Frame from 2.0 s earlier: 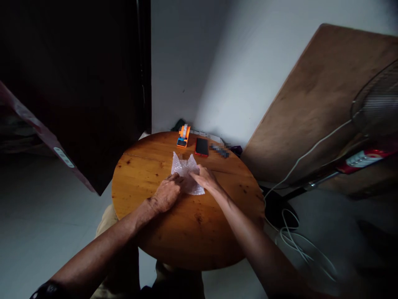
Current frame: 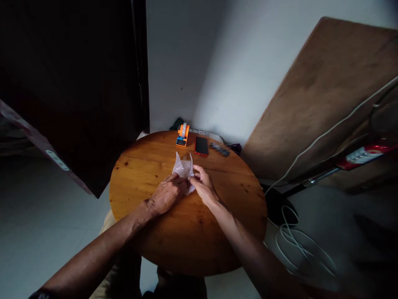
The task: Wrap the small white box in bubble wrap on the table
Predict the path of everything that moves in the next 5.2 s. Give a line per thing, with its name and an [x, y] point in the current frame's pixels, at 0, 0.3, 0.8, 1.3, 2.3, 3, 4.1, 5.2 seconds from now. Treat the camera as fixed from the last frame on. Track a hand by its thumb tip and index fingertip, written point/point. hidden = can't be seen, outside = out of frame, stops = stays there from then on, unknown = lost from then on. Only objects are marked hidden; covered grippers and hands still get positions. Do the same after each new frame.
bubble wrap bundle with small white box: [184, 173] [183, 171] [183, 172] [182, 173] [182, 175] [183, 172] [182, 170] [183, 186]
left hand: [184, 190]/[185, 192] [183, 188]/[187, 188] [180, 190]/[188, 190] [177, 188]/[184, 185] [178, 170]/[181, 167] [181, 185]/[183, 186] [183, 185]/[184, 188] [179, 186]/[175, 171]
right hand: [188, 177]/[190, 165] [186, 177]/[189, 166] [187, 178]/[187, 168] [187, 186]/[184, 171] [185, 188]/[183, 171] [183, 190]/[182, 170] [181, 172]/[183, 169] [187, 187]/[183, 184]

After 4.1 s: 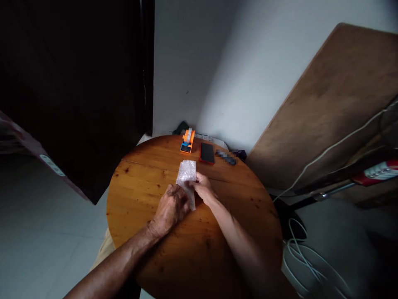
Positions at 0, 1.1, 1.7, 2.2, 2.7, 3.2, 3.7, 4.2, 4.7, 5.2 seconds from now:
bubble wrap bundle with small white box: [187, 180] [187, 200] [186, 206] stops
left hand: [187, 199]/[189, 201] [182, 199]/[179, 182] [176, 207]/[185, 195] [189, 208]/[187, 195] [190, 204]/[188, 184] [188, 199]/[184, 181] [188, 201]/[183, 181] [188, 203]/[186, 183] [189, 202]/[186, 185] [189, 202]/[187, 187]
right hand: [184, 182]/[187, 179] [192, 201]/[188, 197] [193, 206]/[186, 196] [192, 193]/[191, 199] [193, 198]/[189, 189] [192, 198]/[190, 188] [200, 195]/[194, 194] [196, 195]/[187, 197] [198, 194]/[189, 195] [194, 200]/[191, 191]

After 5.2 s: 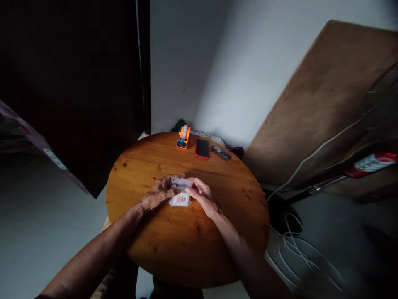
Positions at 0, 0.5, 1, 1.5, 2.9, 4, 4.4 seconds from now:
left hand: [181, 190]/[181, 178] [183, 185]/[183, 178] [183, 188]/[179, 172] [184, 186]/[179, 172] [180, 184]/[179, 175] [175, 183]/[174, 173] [175, 183]/[174, 173]
right hand: [186, 189]/[185, 182] [183, 191]/[183, 186] [184, 177]/[184, 182] [184, 181]/[181, 186] [190, 188]/[183, 188] [186, 196]/[181, 184] [193, 182]/[191, 173]

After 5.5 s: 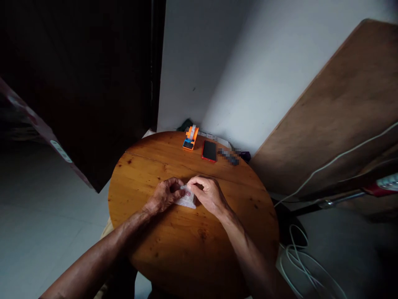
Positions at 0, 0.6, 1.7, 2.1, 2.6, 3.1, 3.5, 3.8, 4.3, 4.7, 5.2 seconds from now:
left hand: [188, 192]/[184, 190] [187, 192]/[183, 189] [186, 191]/[182, 188] [186, 191]/[182, 188] [185, 191]/[182, 188] [185, 191]/[182, 188] [182, 187]/[179, 184] [183, 189]/[180, 187] [190, 193]/[182, 188] stops
right hand: [191, 184]/[188, 190] [189, 191]/[184, 196] [190, 195]/[184, 200] [189, 196]/[184, 202] [194, 195]/[190, 194] [198, 193]/[191, 193] [192, 199]/[189, 190] [190, 196]/[188, 195] [201, 187]/[202, 180] [197, 182]/[196, 180] [192, 178]/[192, 182]

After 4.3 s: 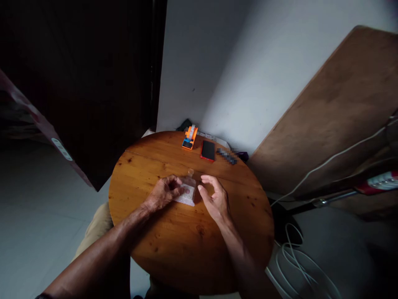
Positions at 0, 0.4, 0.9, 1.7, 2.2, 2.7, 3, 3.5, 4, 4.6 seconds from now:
left hand: [190, 190]/[181, 186] [186, 190]/[184, 187] [187, 190]/[184, 189] [186, 189]/[184, 190] [184, 190]/[183, 188] [186, 190]/[183, 188] [186, 190]/[184, 189] [184, 189]/[185, 188] [182, 196]/[186, 192] [186, 193]/[187, 195]
right hand: [200, 185]/[200, 179] [196, 181]/[195, 179] [191, 176]/[191, 180] [188, 189]/[186, 195] [189, 189]/[187, 196] [188, 190]/[187, 198] [188, 191]/[187, 199] [189, 191]/[188, 200] [188, 190]/[187, 199] [189, 190]/[187, 197]

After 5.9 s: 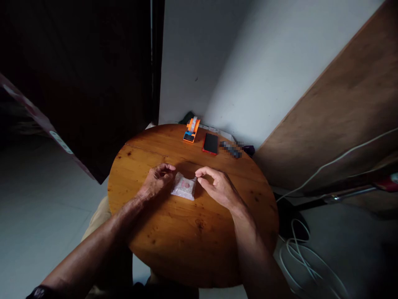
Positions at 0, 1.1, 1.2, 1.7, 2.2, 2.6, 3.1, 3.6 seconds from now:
left hand: [175, 175]/[174, 170] [181, 183]/[183, 170] [183, 184]/[183, 170] [186, 196]/[184, 166] [187, 200]/[185, 165] [189, 197]/[182, 162] [182, 183]/[182, 173] [185, 187]/[189, 170]
right hand: [200, 177]/[195, 176] [189, 181]/[187, 186] [190, 179]/[188, 183] [197, 170]/[196, 173] [201, 168]/[201, 163] [195, 169]/[196, 166] [206, 163]/[209, 162] [191, 174]/[192, 177]

